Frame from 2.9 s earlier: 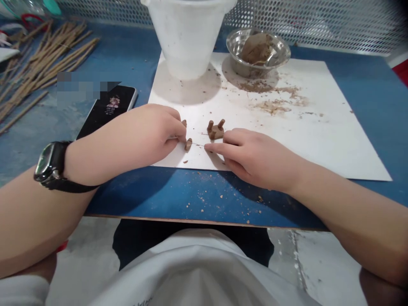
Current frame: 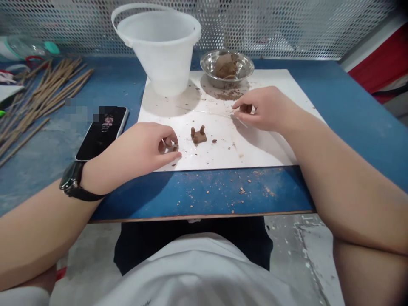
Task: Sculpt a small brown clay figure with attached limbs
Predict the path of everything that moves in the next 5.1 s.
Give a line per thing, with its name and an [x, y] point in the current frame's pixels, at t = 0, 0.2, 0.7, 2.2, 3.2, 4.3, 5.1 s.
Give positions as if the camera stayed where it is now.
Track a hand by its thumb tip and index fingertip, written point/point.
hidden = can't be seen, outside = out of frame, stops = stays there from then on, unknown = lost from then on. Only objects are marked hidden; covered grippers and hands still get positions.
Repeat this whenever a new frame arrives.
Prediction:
thin cutting wire: [215, 114] [214, 115] hidden [243, 117] stops
small brown clay roll: [173, 149] [173, 149] [190, 138] hidden hidden hidden hidden
left hand: [180, 154]/[171, 151] [176, 152]/[176, 146] [197, 141]/[191, 138] [187, 137]/[185, 142] [189, 136]/[185, 143] [188, 141]/[183, 145] [188, 143]/[183, 145]
right hand: [236, 115]/[232, 114] [233, 115]/[230, 116] [189, 150]/[192, 139] [255, 146]/[258, 148] [230, 141]/[231, 114] [230, 141]/[231, 116] [225, 114]/[229, 94]

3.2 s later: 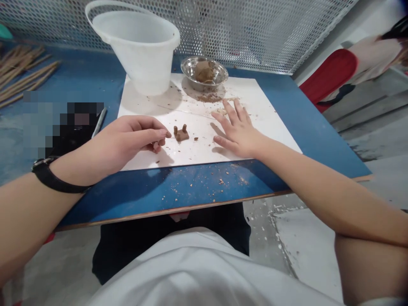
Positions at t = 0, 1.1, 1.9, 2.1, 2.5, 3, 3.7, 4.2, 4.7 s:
left hand: [171, 134]/[168, 141] [171, 138]/[166, 143] [171, 141]/[166, 143] [169, 140]/[166, 143] [176, 142]/[169, 148] [175, 144]/[169, 149] [176, 143]/[168, 150] [173, 139]/[169, 147] [174, 140]/[168, 149]
right hand: [211, 140]/[210, 116] [210, 139]/[211, 118] [204, 115]/[208, 97] [209, 114]/[211, 97] [232, 158]/[226, 131] [231, 153]/[225, 130] [228, 151]/[227, 130] [232, 157]/[232, 135] [231, 162]/[231, 143]

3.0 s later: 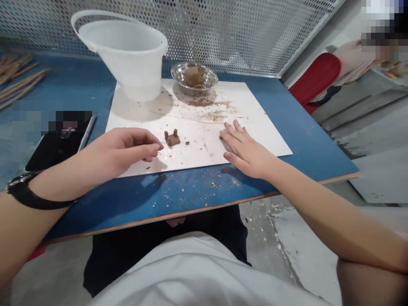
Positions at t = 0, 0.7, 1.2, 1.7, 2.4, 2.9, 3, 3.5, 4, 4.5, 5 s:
small brown clay roll: [222, 137] [222, 136] [225, 142] [225, 144] [225, 143] [225, 143] [225, 143] [225, 143] [203, 139] [165, 142] hidden
left hand: [164, 149]/[159, 155] [166, 148]/[159, 155] [163, 145]/[159, 152] [163, 146]/[158, 155] [164, 146]/[158, 154] [157, 140]/[156, 145] [157, 140]/[156, 144] [160, 140]/[157, 148] [163, 143]/[159, 147] [167, 148]/[163, 146] [167, 148]/[163, 145]
right hand: [222, 156]/[218, 133] [220, 154]/[220, 133] [224, 160]/[224, 138] [223, 165]/[223, 146] [232, 149]/[228, 138] [194, 134]/[195, 113] [196, 134]/[196, 114] [223, 138]/[219, 134] [204, 142]/[203, 142] [167, 149]/[167, 142] [189, 124]/[188, 129]

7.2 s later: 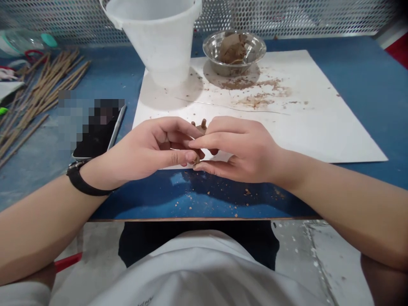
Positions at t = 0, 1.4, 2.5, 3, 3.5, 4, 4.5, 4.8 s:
right hand: [196, 163]/[188, 150] [198, 160]/[196, 157] [197, 166]/[192, 155] [197, 166]/[192, 154] [195, 167]/[188, 155] [196, 167]/[184, 154] [195, 171]/[186, 155] [195, 174]/[188, 156]

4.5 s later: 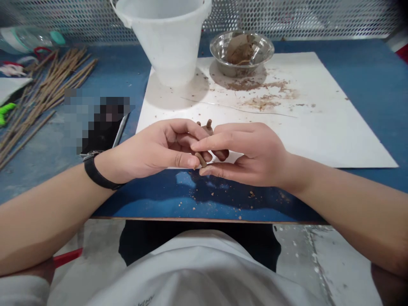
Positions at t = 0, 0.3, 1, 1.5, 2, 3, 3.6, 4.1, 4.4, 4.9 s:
small brown clay roll: [201, 159] [202, 160] [202, 158] [201, 158] [201, 153] [200, 151] [201, 150] [200, 151] [199, 155] [201, 154]
left hand: [208, 164]/[205, 149] [207, 164]/[210, 147] [206, 162]/[204, 149] [207, 164]/[207, 150] [205, 157]/[207, 138] [204, 154]/[212, 137] [202, 155]/[213, 131] [202, 157]/[211, 134] [205, 153]/[212, 136] [208, 155]/[213, 136]
right hand: [202, 172]/[193, 155] [201, 174]/[194, 156] [202, 167]/[192, 153] [201, 168]/[196, 155] [201, 167]/[196, 149] [199, 164]/[196, 150] [198, 163]/[197, 148] [199, 170]/[196, 148] [200, 165]/[194, 156] [201, 165]/[195, 156]

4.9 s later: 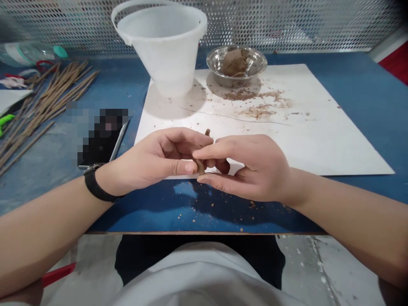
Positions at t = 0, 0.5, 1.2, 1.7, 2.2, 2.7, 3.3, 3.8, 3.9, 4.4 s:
left hand: [207, 169]/[212, 148] [206, 169]/[210, 153] [206, 171]/[216, 153] [207, 172]/[214, 155] [211, 170]/[208, 156] [208, 164]/[200, 152] [166, 95]/[158, 102] [148, 80]/[138, 87] [151, 84]/[141, 89] [163, 99]/[145, 92]
right hand: [200, 177]/[194, 168] [200, 178]/[190, 170] [200, 178]/[192, 166] [199, 178]/[191, 170] [200, 172]/[197, 171] [211, 159]/[204, 161] [191, 134]/[189, 138] [170, 142]/[173, 136] [169, 143]/[171, 132] [171, 130]/[176, 128]

